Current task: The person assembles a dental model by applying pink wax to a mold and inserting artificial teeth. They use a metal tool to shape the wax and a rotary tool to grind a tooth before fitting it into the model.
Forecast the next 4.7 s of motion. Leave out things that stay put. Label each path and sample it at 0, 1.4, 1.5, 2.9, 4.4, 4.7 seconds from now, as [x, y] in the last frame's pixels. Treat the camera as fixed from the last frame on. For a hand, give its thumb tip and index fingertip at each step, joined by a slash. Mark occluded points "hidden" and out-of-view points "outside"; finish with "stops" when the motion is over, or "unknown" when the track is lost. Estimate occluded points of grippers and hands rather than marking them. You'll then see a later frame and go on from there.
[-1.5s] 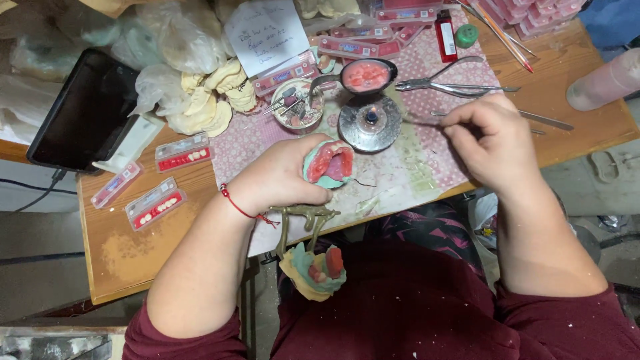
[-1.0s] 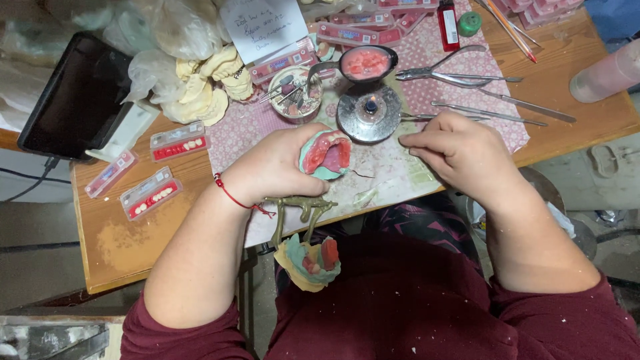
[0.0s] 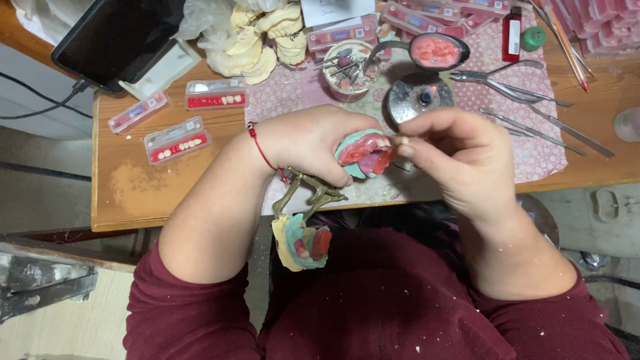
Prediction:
dental model on a hinged brass articulator: [335, 182] [330, 182] [330, 182] [334, 182] [333, 143] [357, 178]
small white artificial tooth: [403, 141] [369, 146] [369, 144] [373, 142] hidden hidden
left hand: [342, 180]/[380, 148] [341, 179]/[363, 155] [342, 179]/[363, 154] [348, 177]/[370, 141] [353, 123]/[340, 47] [351, 145]/[375, 106]
right hand: [402, 147]/[407, 133] [372, 152]/[372, 143] [372, 151]/[372, 141] [377, 143]/[376, 140] [352, 203]/[386, 153] [348, 232]/[414, 133]

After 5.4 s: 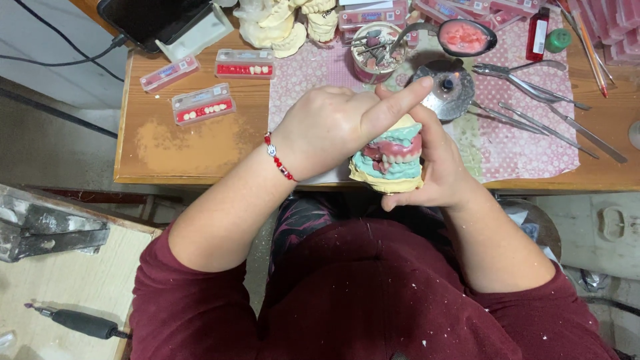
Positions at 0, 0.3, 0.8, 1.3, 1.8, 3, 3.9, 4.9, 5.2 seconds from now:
dental model on a hinged brass articulator: [390, 155] [386, 148] [390, 147] [393, 148] [393, 148] [395, 146] [399, 149] [413, 151] [410, 152]
left hand: [375, 104]/[420, 86] [344, 135]/[376, 90] [372, 152]/[389, 100] [378, 153]/[392, 104] [373, 154]/[391, 104] [371, 142]/[387, 106] [383, 160]/[384, 150] [407, 156]/[412, 165] [402, 163]/[409, 165]
right hand: [387, 209]/[399, 99] [382, 204]/[398, 98] [380, 201]/[397, 96] [378, 201]/[395, 100] [384, 200]/[394, 101] [397, 193]/[416, 80] [415, 149]/[416, 110] [412, 159]/[423, 116] [411, 155]/[421, 116]

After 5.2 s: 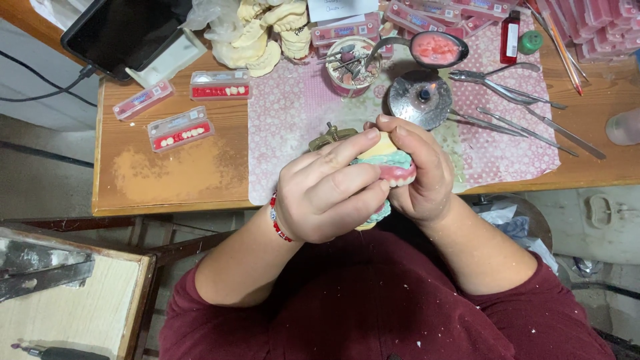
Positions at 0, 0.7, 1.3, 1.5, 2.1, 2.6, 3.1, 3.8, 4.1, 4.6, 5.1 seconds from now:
dental model on a hinged brass articulator: [389, 172] [383, 172] [382, 173] [382, 171] [369, 160] [350, 164] [357, 164] [359, 161] [359, 163] [360, 163] [366, 175]
left hand: [380, 186]/[388, 187] [374, 198]/[382, 188] [372, 198]/[381, 186] [377, 183]/[378, 179] [358, 242]/[361, 126] [354, 194]/[339, 131] [364, 185]/[340, 132] [350, 194]/[337, 121] [338, 162]/[343, 117] [338, 162]/[345, 118] [365, 225]/[349, 135]
right hand: [391, 173]/[398, 134] [383, 169]/[396, 134] [382, 169]/[395, 133] [383, 167]/[395, 126] [381, 169]/[387, 122] [357, 216]/[364, 127] [355, 207]/[365, 134] [360, 205]/[374, 128] [358, 205]/[370, 131] [357, 204]/[368, 132] [387, 213]/[387, 139]

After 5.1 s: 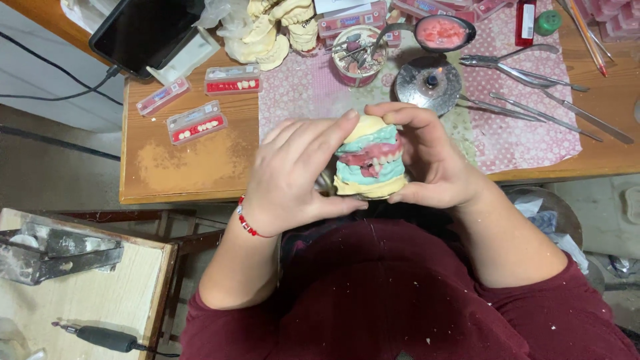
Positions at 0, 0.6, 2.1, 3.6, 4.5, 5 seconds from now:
dental model on a hinged brass articulator: [368, 158] [365, 162] [380, 134] [374, 131] [379, 139] [379, 143]
metal wax spatula: [500, 110] [500, 110] [505, 98] [500, 72] stops
left hand: [367, 208]/[350, 119] [349, 199]/[352, 110] [384, 125]/[386, 76] [381, 126]/[385, 76] [386, 133]/[391, 87] [385, 135]/[394, 90]
right hand: [391, 197]/[390, 122] [382, 196]/[368, 130] [490, 93]/[484, 83] [499, 68]/[479, 59] [503, 64]/[485, 58] [502, 65]/[483, 59]

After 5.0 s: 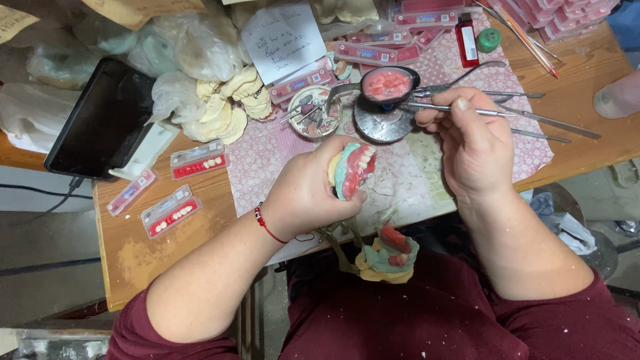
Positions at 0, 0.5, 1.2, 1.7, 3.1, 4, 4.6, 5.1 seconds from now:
metal wax spatula: [456, 109] [456, 108] [470, 106] [465, 103] [452, 100] [441, 150] [441, 161] [439, 164]
right hand: [457, 103]/[438, 98] [459, 101]/[440, 98] [467, 97]/[456, 95] [460, 94]/[449, 93] [459, 93]/[442, 94] [443, 146]/[426, 145] [440, 164]/[425, 158] [441, 169]/[424, 159]

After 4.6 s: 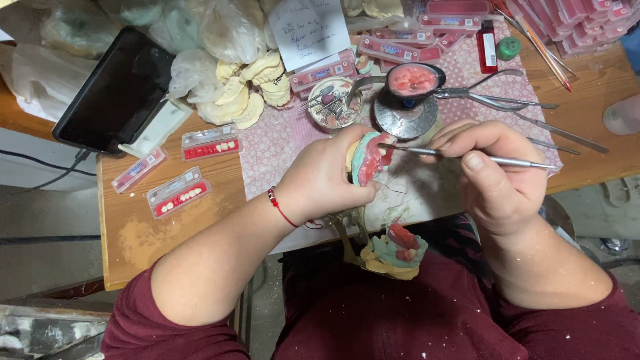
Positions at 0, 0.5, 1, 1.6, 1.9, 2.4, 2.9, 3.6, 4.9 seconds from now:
dental model on a hinged brass articulator: [369, 193] [369, 194] [369, 195] [368, 195] [368, 195] [337, 169] [315, 171] stops
metal wax spatula: [468, 156] [466, 159] [452, 176] [450, 178] [457, 178] [492, 101] [489, 106] [483, 95] [471, 104]
left hand: [373, 187]/[374, 140] [371, 187]/[373, 143] [373, 187]/[375, 143] [374, 188]/[376, 146] [374, 188]/[374, 149] [349, 161]/[328, 111] [325, 162]/[288, 118] [325, 167]/[291, 116] [325, 162]/[296, 112]
right hand: [468, 159]/[450, 153] [470, 164]/[450, 154] [455, 175]/[431, 166] [441, 179]/[420, 171] [452, 172]/[433, 165] [509, 92]/[490, 93] [493, 97]/[480, 98] [487, 87]/[473, 85] [487, 100]/[467, 97]

